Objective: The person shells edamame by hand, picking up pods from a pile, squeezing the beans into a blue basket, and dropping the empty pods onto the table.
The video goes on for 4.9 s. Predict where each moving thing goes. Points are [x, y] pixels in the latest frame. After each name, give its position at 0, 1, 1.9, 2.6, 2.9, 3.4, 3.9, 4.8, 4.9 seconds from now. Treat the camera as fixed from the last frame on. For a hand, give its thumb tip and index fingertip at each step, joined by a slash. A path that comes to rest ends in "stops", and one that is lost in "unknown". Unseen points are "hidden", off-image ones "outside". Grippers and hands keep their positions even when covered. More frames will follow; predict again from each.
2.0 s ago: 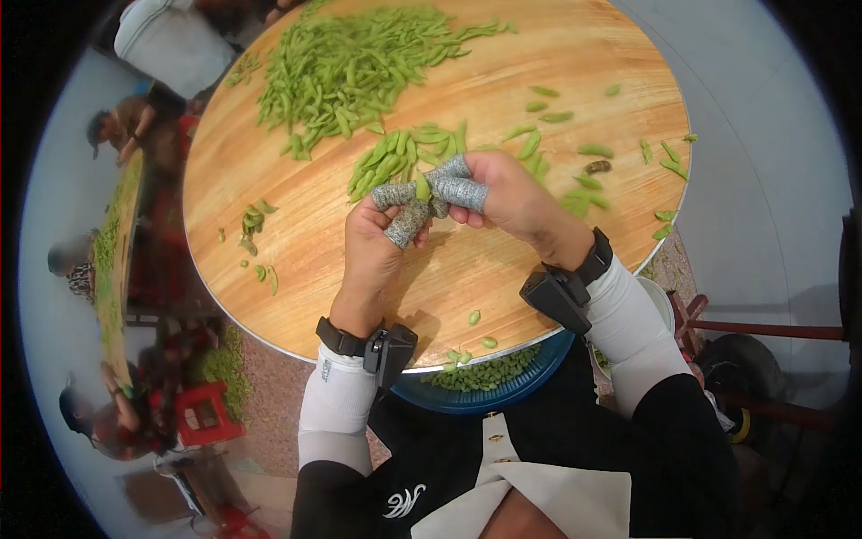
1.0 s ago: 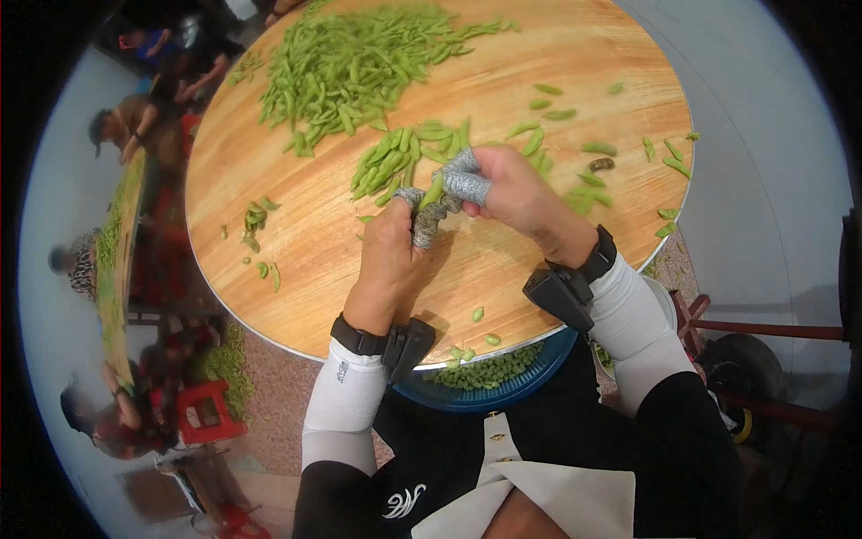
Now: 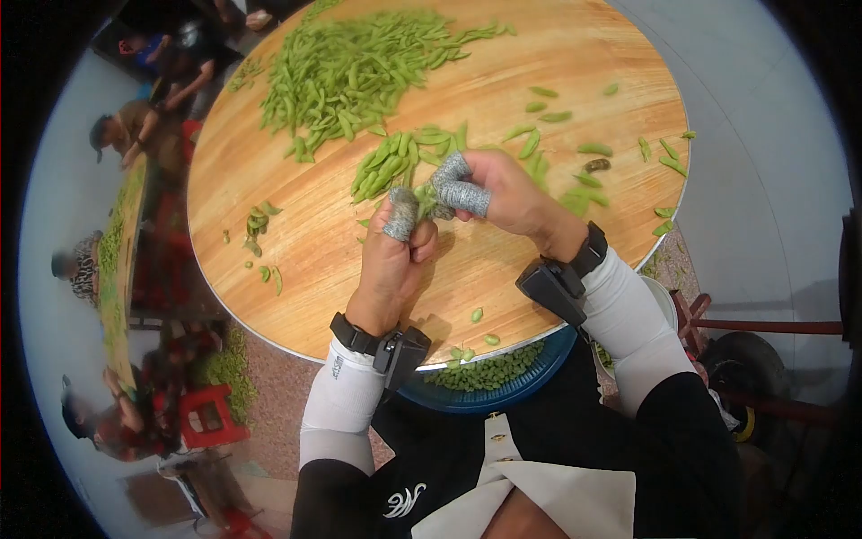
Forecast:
green edamame pod: [426, 197] [419, 202] [409, 221] [486, 209] [486, 209] [486, 209] hidden hidden hidden
green edamame pod: hidden hidden hidden [431, 219] [431, 219] [422, 205] [413, 191] [420, 189] [422, 189]
left hand: [409, 197]/[417, 206] [427, 208]/[428, 203] [414, 230]/[418, 220] [482, 352]/[496, 334] [460, 288]/[461, 268] [414, 205]/[408, 198] [396, 191]/[392, 185] [415, 204]/[417, 204] [416, 209]/[417, 207]
right hand: [441, 193]/[442, 196] [434, 202]/[435, 195] [430, 222]/[425, 212] [498, 168]/[493, 160] [500, 180]/[498, 175] [470, 173]/[473, 166] [428, 194]/[422, 192] [428, 192]/[433, 203] [429, 193]/[433, 204]

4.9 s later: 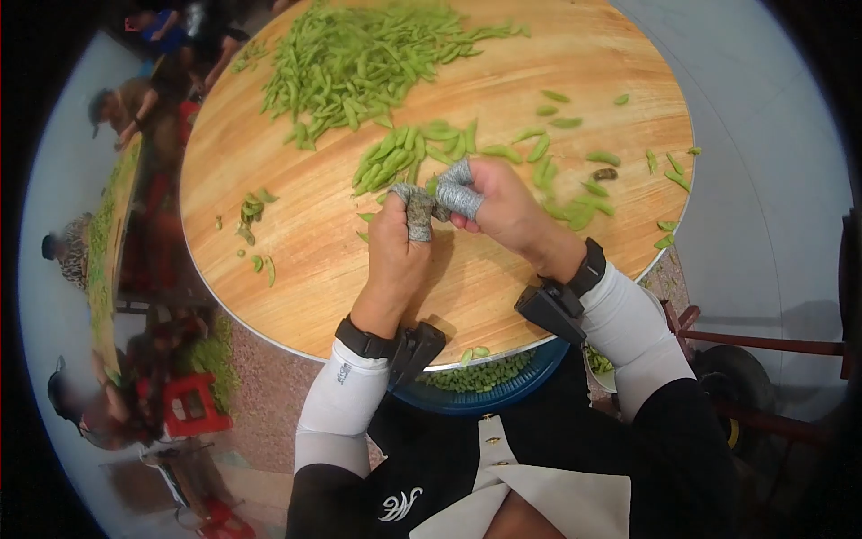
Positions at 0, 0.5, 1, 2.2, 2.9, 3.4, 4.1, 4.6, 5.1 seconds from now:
green edamame pod: [432, 186] [432, 186] [434, 189] [432, 197] [433, 201] [424, 201] hidden hidden hidden
left hand: [423, 206]/[424, 204] [431, 204]/[424, 201] [407, 185]/[428, 207] [421, 208]/[415, 202] [423, 195]/[435, 204] [414, 189]/[420, 197] [388, 186]/[395, 185] [453, 180]/[456, 163] [452, 197]/[450, 189]
right hand: [441, 191]/[444, 203] [443, 192]/[441, 196] [445, 187]/[439, 194] [448, 201]/[444, 206] [445, 208]/[443, 209] [444, 210]/[440, 204] [472, 156]/[470, 160] [514, 121]/[507, 120] [508, 123]/[499, 125]

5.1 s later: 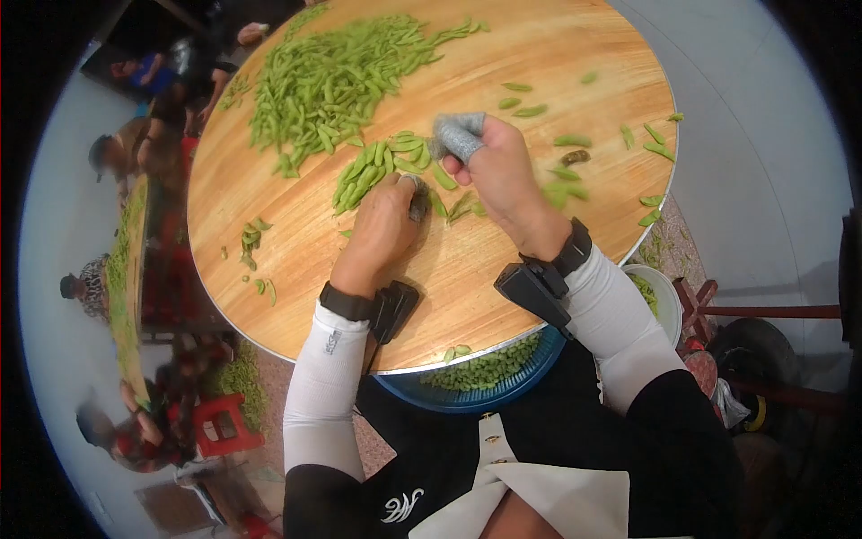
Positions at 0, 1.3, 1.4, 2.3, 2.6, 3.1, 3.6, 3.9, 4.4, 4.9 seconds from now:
green edamame pod: [438, 203] [438, 203] [438, 203] [438, 203] [438, 203] [438, 203] [438, 203] [438, 203] [438, 203] [420, 202]
left hand: [415, 206]/[413, 198] [366, 203]/[369, 183] [369, 203]/[370, 183] [387, 213]/[379, 190] [388, 214]/[380, 193] [390, 213]/[383, 195] [390, 207]/[390, 195] [388, 206]/[386, 195] [409, 302]/[411, 287] [380, 291]/[379, 275]
right hand: [443, 129]/[438, 131] [388, 202]/[381, 190] [392, 206]/[385, 193] [399, 204]/[398, 204] [397, 201]/[397, 204] [400, 199]/[401, 199] [401, 206]/[403, 199] [404, 201]/[402, 195] [442, 193]/[427, 181] [444, 192]/[446, 186]

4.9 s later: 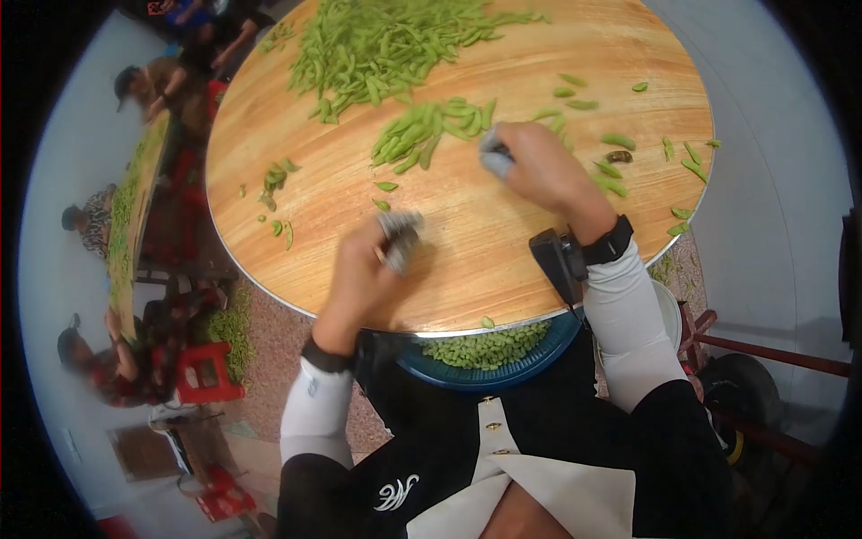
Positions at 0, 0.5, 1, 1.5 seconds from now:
green edamame pod: [450, 177] [445, 165] [439, 153] [443, 158]
left hand: [417, 245]/[419, 229] [385, 182]/[376, 175] [426, 158]/[425, 146] [430, 167]/[430, 151]
right hand: [498, 159]/[500, 154] [460, 150]/[458, 149] [453, 151]/[448, 156] [451, 158]/[450, 165]

